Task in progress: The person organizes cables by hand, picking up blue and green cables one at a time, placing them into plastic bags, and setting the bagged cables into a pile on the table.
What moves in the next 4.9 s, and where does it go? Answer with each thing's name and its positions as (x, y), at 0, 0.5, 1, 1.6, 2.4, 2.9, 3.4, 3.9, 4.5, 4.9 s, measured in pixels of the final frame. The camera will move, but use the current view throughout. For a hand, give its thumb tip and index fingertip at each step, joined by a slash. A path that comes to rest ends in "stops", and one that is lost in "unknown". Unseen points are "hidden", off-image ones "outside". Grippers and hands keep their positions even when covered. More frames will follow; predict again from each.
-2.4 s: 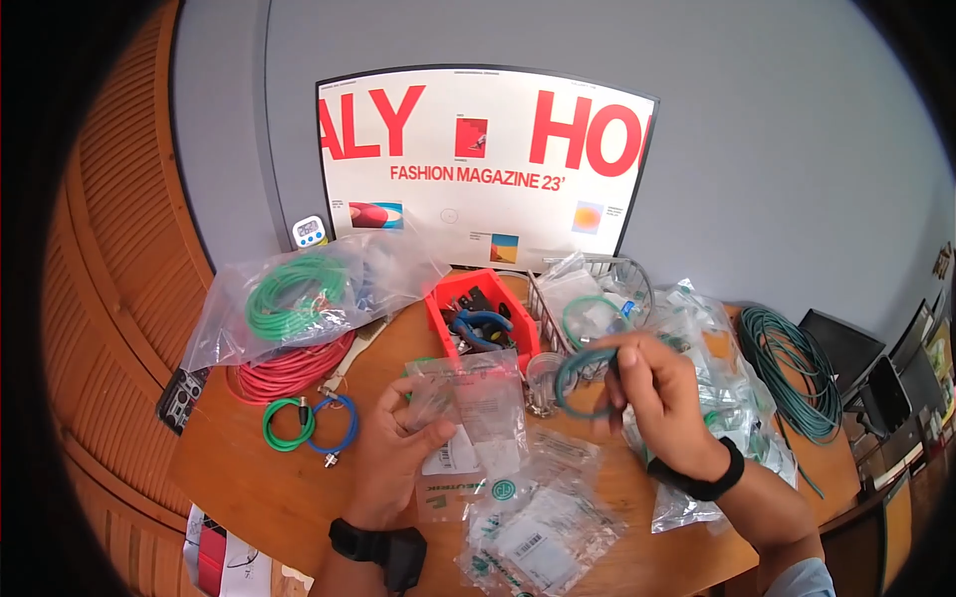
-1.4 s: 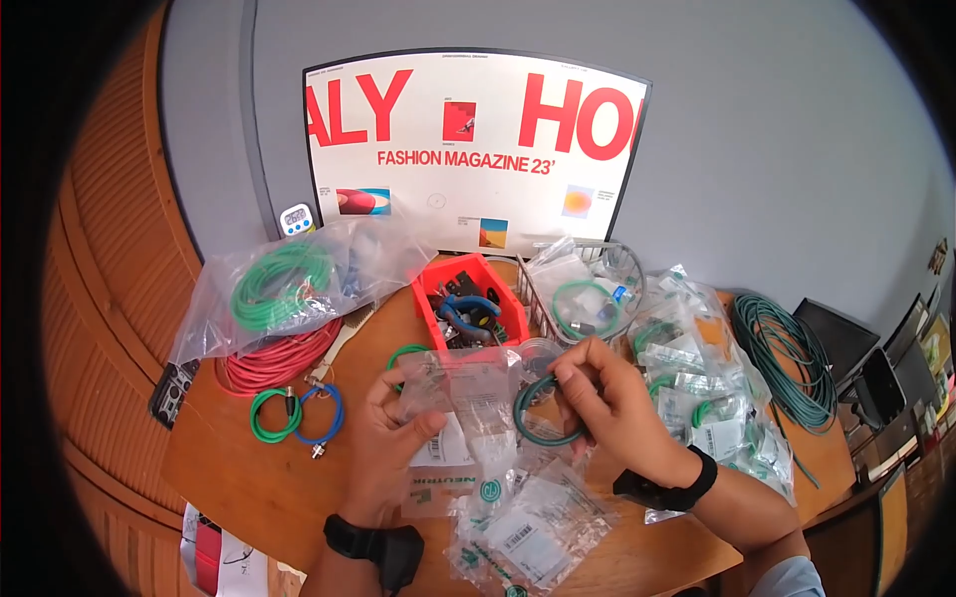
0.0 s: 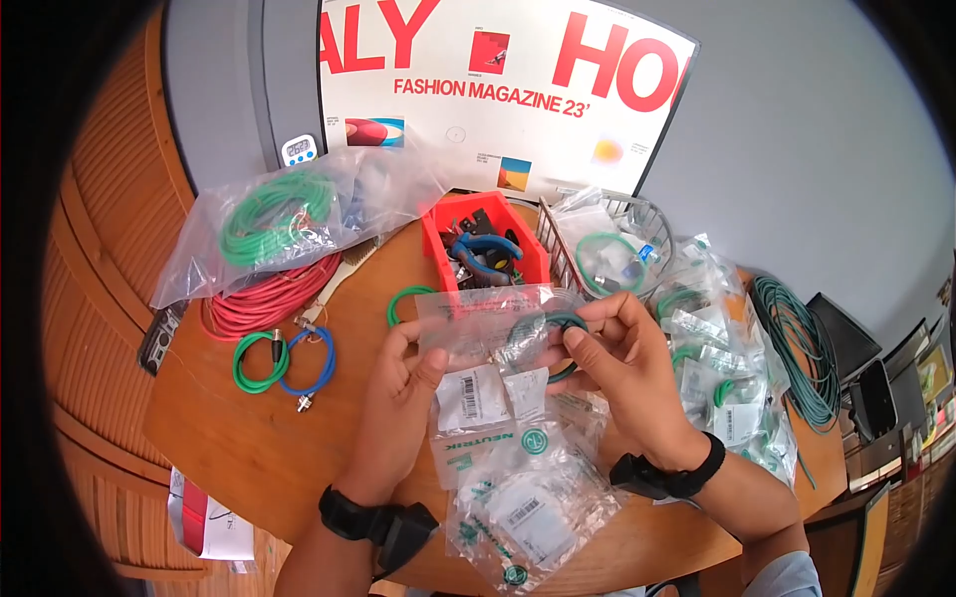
dark green coiled cable: (547, 346) (551, 334) (549, 335) (505, 360) (484, 391) (720, 381) stops
clear labeled plastic bag: (490, 381) (489, 380) (498, 382) (502, 392) (493, 409) (739, 412) (741, 394) stops
clear labeled plastic bag: (535, 515) (535, 515) (535, 515) (535, 515) (535, 515) (535, 515) (533, 520) (555, 459) (541, 431) (450, 446)
left hand: (441, 344)/(446, 321) (446, 350)/(463, 339) (462, 366)/(475, 353) (476, 368)/(489, 345) (493, 379)/(507, 353) (522, 414)/(523, 393) (526, 438)/(524, 440) (528, 429)/(530, 408) (508, 423)/(516, 414) (429, 393)/(442, 405)
right hand: (571, 334)/(580, 319) (577, 322)/(582, 308) (576, 321)/(582, 309) (546, 358)/(533, 343) (531, 427)/(539, 371) (768, 364)/(764, 351) (595, 504)/(604, 463) (616, 460)/(619, 406) (641, 405)/(627, 367) (486, 390)/(463, 352)

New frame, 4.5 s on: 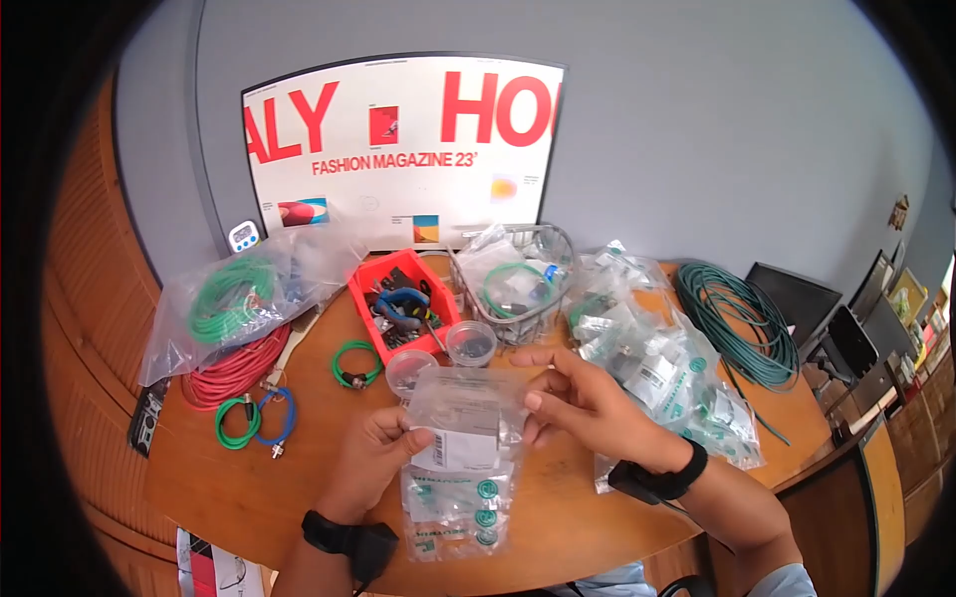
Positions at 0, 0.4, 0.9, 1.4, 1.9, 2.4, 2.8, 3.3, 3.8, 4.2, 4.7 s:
green coiled cable: (357, 364) (357, 364) (362, 346) (370, 323) (481, 354) (477, 394) (475, 399) (508, 410) (467, 385) (463, 384) (466, 411)
clear labeled plastic bag: (465, 440) (395, 466) (346, 438) (334, 421) (398, 392) (403, 392) (409, 394) (406, 392) (409, 405) (403, 394) (408, 407)
left hand: (430, 435)/(438, 429) (360, 418)/(375, 429) (271, 396)/(312, 413) (315, 403)/(327, 378) (355, 388)/(377, 384) (352, 381)/(381, 385) (366, 393)/(384, 390) (364, 390)/(380, 384) (368, 394)/(382, 385) (361, 384)/(389, 387) (372, 397)/(395, 393)
right hand: (531, 400)/(518, 372) (400, 408)/(377, 382) (356, 412)/(335, 397) (366, 291)/(353, 292) (516, 320)/(492, 305) (514, 361)/(491, 341) (480, 364)/(464, 355) (484, 375)/(474, 390) (473, 340)/(459, 354) (477, 345)/(465, 362) (463, 380)/(453, 380)

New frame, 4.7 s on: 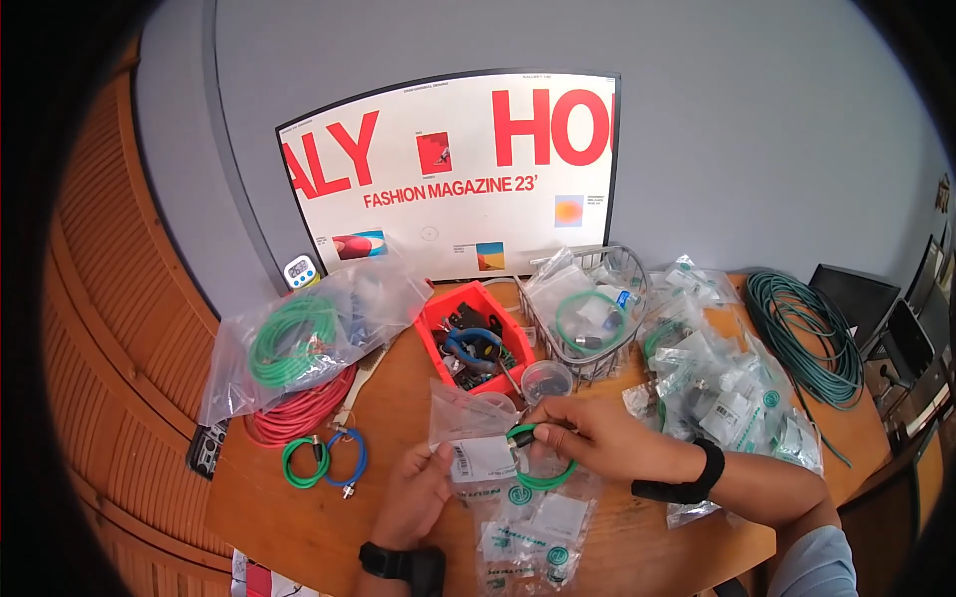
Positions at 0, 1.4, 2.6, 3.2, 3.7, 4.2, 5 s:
green coiled cable: (541, 455) (493, 429) (495, 495) (498, 458) (612, 405) (702, 353) (701, 357)
clear labeled plastic bag: (481, 448) (475, 441) (496, 507) (499, 473) (617, 431) (708, 368) (707, 368)
left hand: (445, 445)/(469, 439) (476, 464)/(479, 425) (518, 529)/(536, 486) (498, 510)/(507, 473) (500, 497)/(533, 463) (533, 534)/(549, 498) (354, 498)/(341, 482)
right hand: (540, 432)/(529, 430) (518, 437)/(523, 414) (551, 525)/(540, 446) (562, 508)/(573, 471) (660, 442)/(656, 395) (732, 346)/(746, 334) (707, 522)/(692, 514)

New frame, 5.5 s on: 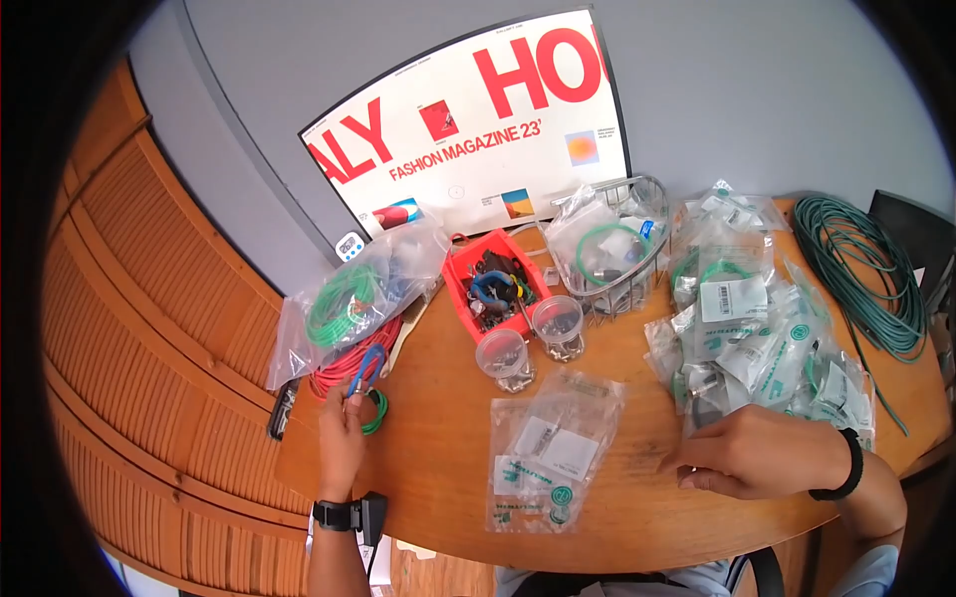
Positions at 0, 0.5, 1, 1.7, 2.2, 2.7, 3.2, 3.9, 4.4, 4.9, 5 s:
blue coiled cable: (366, 373) (546, 459) (536, 433) (527, 439) (513, 406) (636, 443) (653, 517) (698, 506) (730, 494) (722, 444) (720, 461)
clear labeled plastic bag: (562, 446) (562, 446) (562, 446) (562, 446) (562, 446) (556, 450) (557, 433) (628, 435) (654, 402) (675, 420) (679, 428)
left hand: (357, 396)/(358, 394) (495, 476)/(524, 490) (503, 442)/(518, 448) (462, 448)/(459, 456) (458, 410)/(485, 430) (526, 437)/(504, 430) (529, 437)/(517, 419) (589, 419)/(592, 433) (599, 383)/(620, 395) (630, 441)/(639, 409) (642, 460)/(647, 403)
right hand: (686, 487)/(674, 468) (578, 440)/(564, 375) (565, 431)/(577, 426) (588, 411)/(595, 429) (571, 399)/(542, 374) (664, 425)/(645, 428) (680, 504)/(660, 496) (741, 492)/(708, 490) (769, 465)/(739, 476) (764, 436)/(750, 408) (752, 452)/(735, 417)

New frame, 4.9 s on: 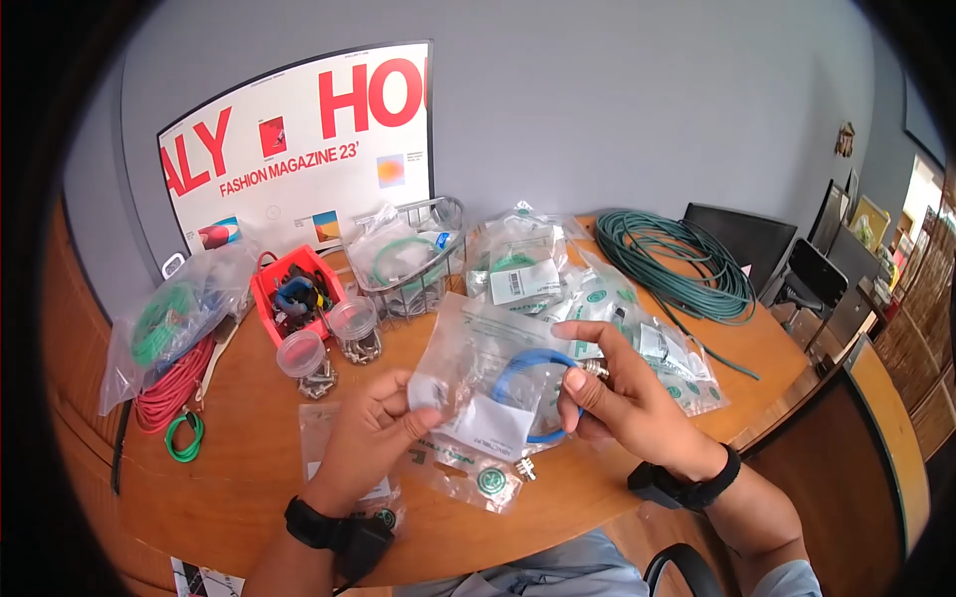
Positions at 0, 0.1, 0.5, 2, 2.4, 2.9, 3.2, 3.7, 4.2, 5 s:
blue coiled cable: (535, 398) (539, 417) (518, 424) (502, 420) (488, 415) (471, 425) (453, 423) (443, 431) (430, 436) (534, 297)
clear labeled plastic bag: (485, 400) (490, 408) (479, 416) (474, 416) (476, 418) (459, 427) (453, 432) (448, 442) (439, 445) (549, 323)
left hand: (433, 407)/(439, 381) (451, 425)/(446, 373) (460, 457)/(470, 404) (409, 394)/(456, 395) (412, 397)/(449, 402) (440, 426)/(452, 424) (447, 442)/(460, 430) (426, 416)/(446, 398) (429, 417)/(448, 397) (415, 400)/(446, 386)
right hand: (572, 365)/(553, 354) (566, 384)/(540, 367) (541, 409)/(543, 415) (530, 409)/(535, 388) (518, 409)/(543, 389) (506, 433)/(502, 397) (495, 417)/(521, 414) (491, 421)/(528, 410) (484, 411)/(503, 417) (568, 283)/(579, 288)

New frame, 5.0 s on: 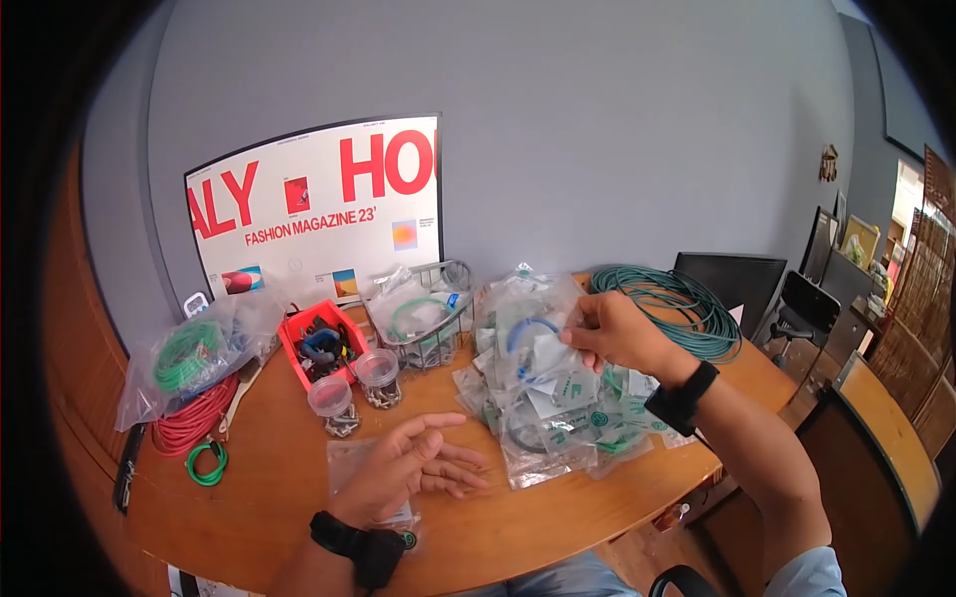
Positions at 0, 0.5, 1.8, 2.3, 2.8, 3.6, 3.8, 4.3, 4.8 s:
green coiled cable: (206, 463) (206, 463) (384, 483) (561, 491) (564, 490) (560, 481) (518, 519) (539, 452) (515, 445)
clear labeled plastic bag: (369, 493) (369, 493) (369, 493) (369, 493) (415, 516) (443, 461) (453, 458) (465, 458) (485, 459)
left hand: (439, 432)/(463, 423) (371, 406)/(383, 415) (354, 499)/(374, 488) (358, 501)/(325, 494) (389, 508)/(380, 485) (419, 432)/(431, 445) (427, 436)/(440, 447) (436, 464)/(448, 452) (451, 487)/(466, 449)
right hand: (563, 336)/(573, 340) (550, 515)/(534, 509) (480, 539)/(461, 441) (565, 488)/(546, 459) (579, 485)/(556, 467) (576, 469)/(554, 436) (523, 500)/(504, 483) (550, 428)/(538, 417) (527, 426)/(533, 405)

